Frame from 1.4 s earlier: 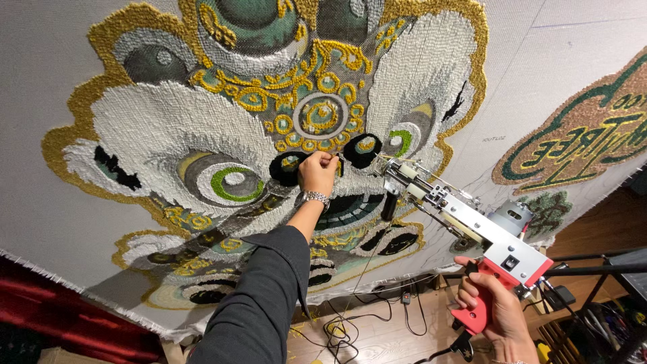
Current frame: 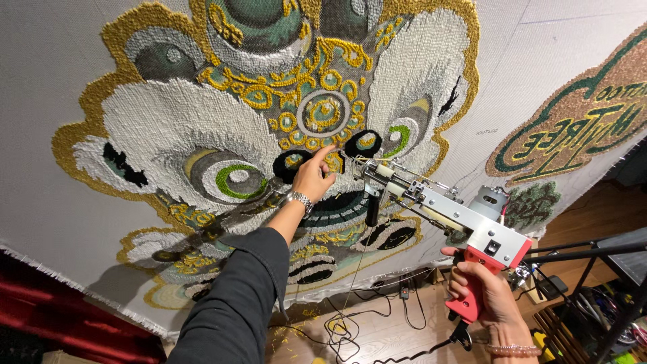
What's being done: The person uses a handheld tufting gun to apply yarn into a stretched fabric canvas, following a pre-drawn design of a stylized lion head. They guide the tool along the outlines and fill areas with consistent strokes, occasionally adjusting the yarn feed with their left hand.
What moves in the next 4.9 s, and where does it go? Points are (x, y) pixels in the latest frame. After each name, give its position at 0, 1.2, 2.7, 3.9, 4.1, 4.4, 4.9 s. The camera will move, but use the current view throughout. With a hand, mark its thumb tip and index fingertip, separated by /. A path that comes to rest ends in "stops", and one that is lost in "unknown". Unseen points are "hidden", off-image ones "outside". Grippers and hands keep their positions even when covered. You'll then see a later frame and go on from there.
silver and red tufting gun: (452, 215) (419, 216) (396, 204) (397, 203) (390, 199) (373, 198) (373, 194)
left hand: (335, 177)/(333, 146) (352, 212)/(352, 216) (342, 204)/(341, 210) (344, 202)/(339, 210) (341, 200)/(338, 204) (321, 187)/(329, 190) (314, 181)/(328, 182)
right hand: (462, 264)/(445, 251) (417, 261)/(403, 250) (396, 249)/(386, 241) (401, 251)/(391, 240) (401, 245)/(405, 230) (393, 230)/(392, 209) (387, 230)/(387, 207)

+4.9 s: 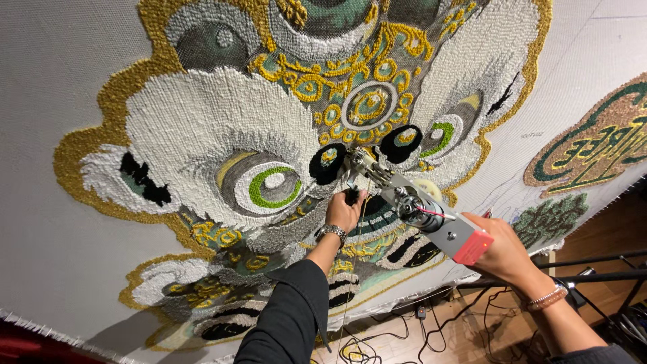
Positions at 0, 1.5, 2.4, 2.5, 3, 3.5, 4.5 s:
silver and red tufting gun: (420, 207) (449, 213) (460, 216) (459, 216) (455, 213) (425, 208) (419, 205)
left hand: (343, 193)/(358, 194) (383, 203)/(374, 208) (382, 217)/(384, 223) (385, 213)/(384, 222) (384, 208)/(383, 214) (371, 195)/(367, 204) (363, 190)/(363, 187)
right hand: (454, 249)/(453, 223) (468, 255)/(470, 232) (486, 268)/(481, 262) (485, 267)/(479, 261) (477, 266)/(474, 265) (442, 252)/(441, 233) (435, 254)/(435, 235)

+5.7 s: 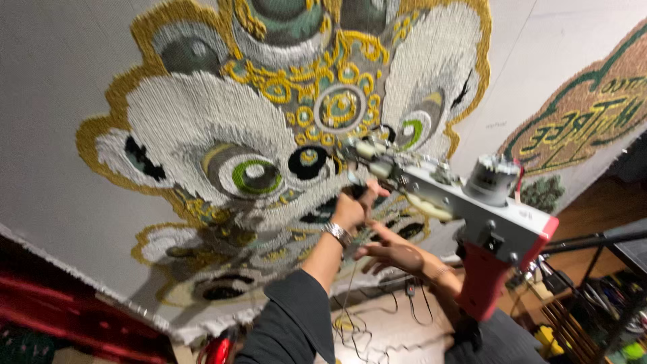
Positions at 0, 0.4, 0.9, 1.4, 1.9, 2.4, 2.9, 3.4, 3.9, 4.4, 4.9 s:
silver and red tufting gun: (460, 202) (346, 178) (299, 208) (318, 258) (308, 252) (325, 243) (389, 189) (444, 196) (462, 193) (494, 65) (485, 22)
strand of yellow yarn: (351, 283) (474, 244) (512, 250) (397, 194) (324, 154) (324, 164) (319, 175) stops
left hand: (378, 183)/(384, 192) (291, 174)/(288, 178) (256, 199)/(257, 195) (288, 207)/(308, 201) (273, 205)/(296, 202) (288, 212)/(293, 214) (321, 190)/(324, 195) (364, 203)/(362, 208) (367, 195)/(370, 188) (379, 89)/(377, 98) (368, 57)/(361, 68)
right hand: (368, 250)/(365, 233) (513, 270)/(521, 263) (574, 197)/(561, 203) (401, 197)/(406, 197) (329, 154)/(336, 156) (350, 172)/(356, 177) (424, 227)/(414, 230) (475, 225)/(459, 238) (489, 220)/(464, 231) (517, 109)/(505, 131) (495, 67)/(484, 88)

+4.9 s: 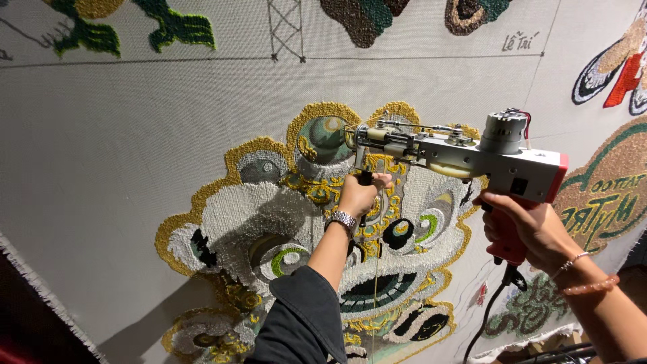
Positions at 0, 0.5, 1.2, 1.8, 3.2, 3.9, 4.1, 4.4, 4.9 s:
silver and red tufting gun: (473, 162) (468, 163) (458, 157) (424, 156) (408, 128) (405, 130) (404, 129) (407, 135) (407, 141)
left hand: (388, 176)/(383, 184) (387, 176)/(383, 184) (382, 177)/(376, 183) (359, 165)/(354, 182) (331, 152)/(330, 158) (327, 153)/(320, 154) (327, 152)/(317, 147) stops
right hand: (486, 196)/(481, 207) (482, 197)/(480, 210) (469, 195)/(477, 211) (470, 182)/(466, 146) (446, 157)/(451, 132) (413, 169)/(426, 149) (412, 167)/(422, 149) (406, 172)/(424, 167) (396, 175)/(398, 191)

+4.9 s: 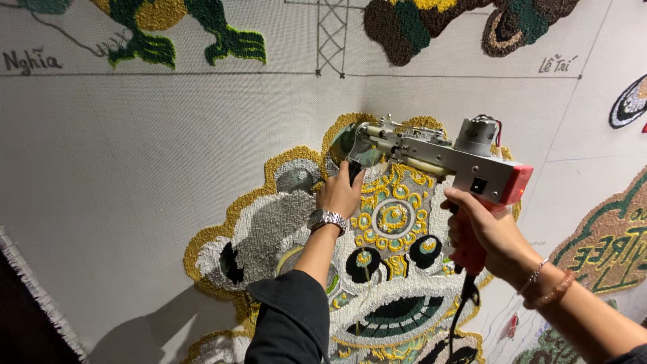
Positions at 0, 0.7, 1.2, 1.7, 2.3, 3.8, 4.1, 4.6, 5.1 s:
silver and red tufting gun: (450, 162) (453, 163) (470, 175) (502, 201) (497, 204) (455, 167) (455, 168) (453, 167) (450, 166)
left hand: (361, 174)/(348, 168) (361, 170)/(344, 164) (375, 184)/(363, 183) (415, 208)/(417, 203) (418, 208)/(410, 210) (371, 176)/(367, 184) (370, 177)/(363, 184) (372, 176)/(368, 188) (375, 172)/(373, 184)
right hand: (447, 193)/(447, 210) (457, 182)/(440, 203) (478, 217)/(457, 216) (529, 264)/(499, 253) (522, 261)/(501, 260) (451, 210)/(443, 209) (450, 213)/(443, 211) (449, 213)/(443, 215) (452, 214)/(455, 216)

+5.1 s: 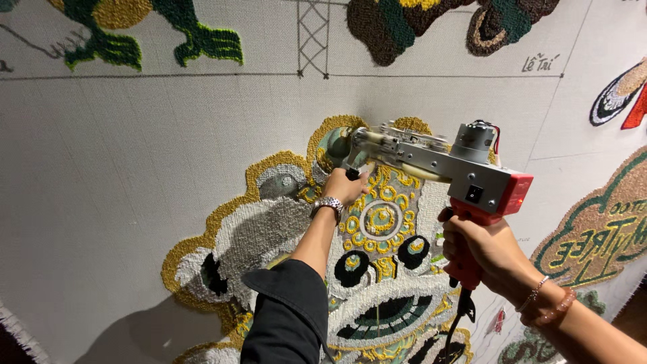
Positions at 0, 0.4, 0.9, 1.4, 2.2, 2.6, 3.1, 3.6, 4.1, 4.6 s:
silver and red tufting gun: (445, 167) (442, 168) (436, 169) (437, 172) (497, 205) (504, 229) (499, 253) (498, 251) (504, 253) (498, 247)
left hand: (366, 174)/(364, 187) (367, 175)/(364, 186) (352, 167)/(363, 173) (372, 172)/(371, 180) (409, 194)/(406, 212) (402, 203)/(390, 186) (349, 145)/(346, 144) (350, 155)/(347, 153) (342, 152)/(337, 155) (349, 158)/(342, 159)
right hand: (449, 220)/(452, 221) (449, 223)/(448, 221) (456, 220)/(460, 197) (464, 217)/(472, 200) (514, 264)/(496, 236) (509, 293)/(487, 265) (507, 317)/(485, 289) (511, 318)/(486, 287) (517, 318)/(494, 289) (517, 312)/(491, 285)

